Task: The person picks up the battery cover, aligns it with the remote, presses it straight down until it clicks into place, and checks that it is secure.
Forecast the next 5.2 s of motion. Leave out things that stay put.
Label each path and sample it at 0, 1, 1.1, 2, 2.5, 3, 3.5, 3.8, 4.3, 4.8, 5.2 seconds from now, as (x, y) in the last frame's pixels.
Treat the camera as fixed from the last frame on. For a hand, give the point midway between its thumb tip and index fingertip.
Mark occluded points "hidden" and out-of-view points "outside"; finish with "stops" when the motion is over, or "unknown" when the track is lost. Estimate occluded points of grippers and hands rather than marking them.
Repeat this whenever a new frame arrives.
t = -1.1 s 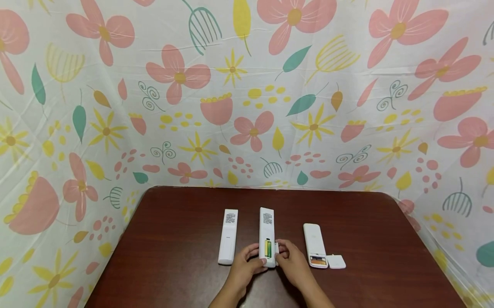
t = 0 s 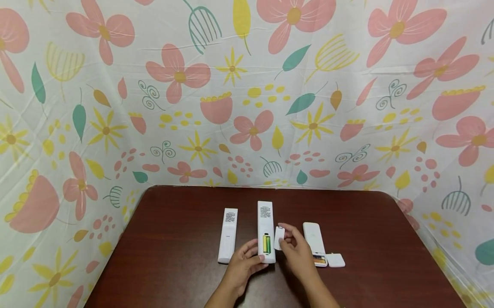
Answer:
narrow white battery cover: (279, 238) (270, 243) (270, 243) (267, 245) (267, 245) (267, 245) (267, 246) (268, 246) stops
right hand: (287, 232) (277, 235) (277, 236) (275, 239) (275, 241) (276, 239) (281, 231) stops

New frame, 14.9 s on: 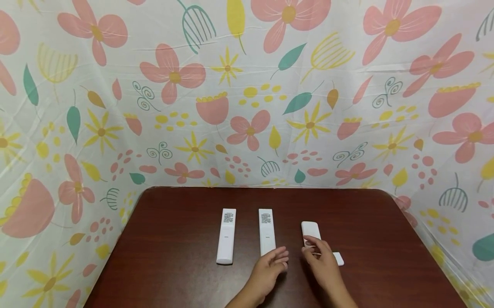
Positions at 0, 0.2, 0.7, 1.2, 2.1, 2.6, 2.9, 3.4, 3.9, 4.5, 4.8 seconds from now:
short rounded white remote: (312, 235) (312, 235) (312, 235) (312, 235) (312, 235) (312, 235) (313, 244) (313, 243) (313, 246) (310, 249) (309, 249)
square white battery cover: (338, 258) (338, 258) (338, 258) (338, 258) (335, 259) (335, 258) (334, 258) (331, 259) (328, 262) (325, 267) (324, 268)
left hand: (295, 256) (296, 257) (304, 261) (307, 262) (311, 258) (315, 257) stops
right hand: (312, 241) (315, 243) (326, 245) (336, 248) (344, 253) (342, 252) (340, 252) (337, 251) (332, 253) (328, 256) (328, 258)

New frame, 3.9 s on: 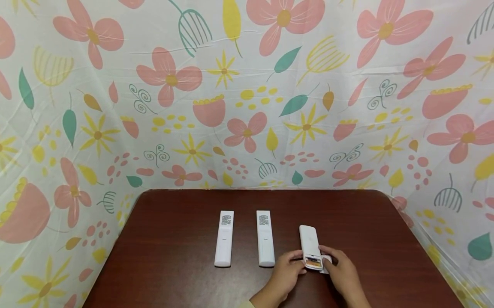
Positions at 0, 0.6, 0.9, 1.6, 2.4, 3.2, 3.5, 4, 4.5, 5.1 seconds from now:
short rounded white remote: (310, 247) (307, 250) (306, 250) (304, 245) (294, 237) (280, 231) (277, 230) (275, 228) stops
square white battery cover: (326, 263) (323, 268) (321, 269) (320, 265) (311, 258) (302, 254) (302, 253) (295, 251) (287, 250) (281, 250)
left hand: (313, 257) (313, 256) (313, 257) (310, 253) (299, 245) (287, 239) (284, 239) (281, 238) stops
right hand: (330, 253) (326, 257) (326, 259) (324, 254) (320, 249) (313, 250) (313, 250) (308, 249) (299, 248) (294, 248)

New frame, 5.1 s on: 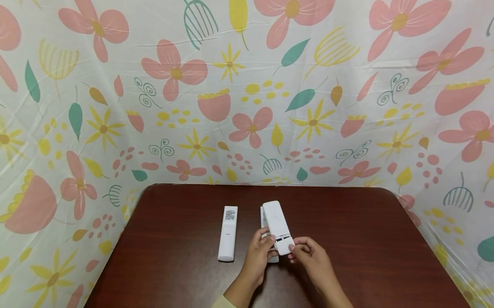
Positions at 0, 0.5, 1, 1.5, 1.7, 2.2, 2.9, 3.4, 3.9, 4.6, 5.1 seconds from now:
right hand: (298, 245) (298, 244) (299, 241) (297, 242) (297, 242) (295, 243) (288, 242) stops

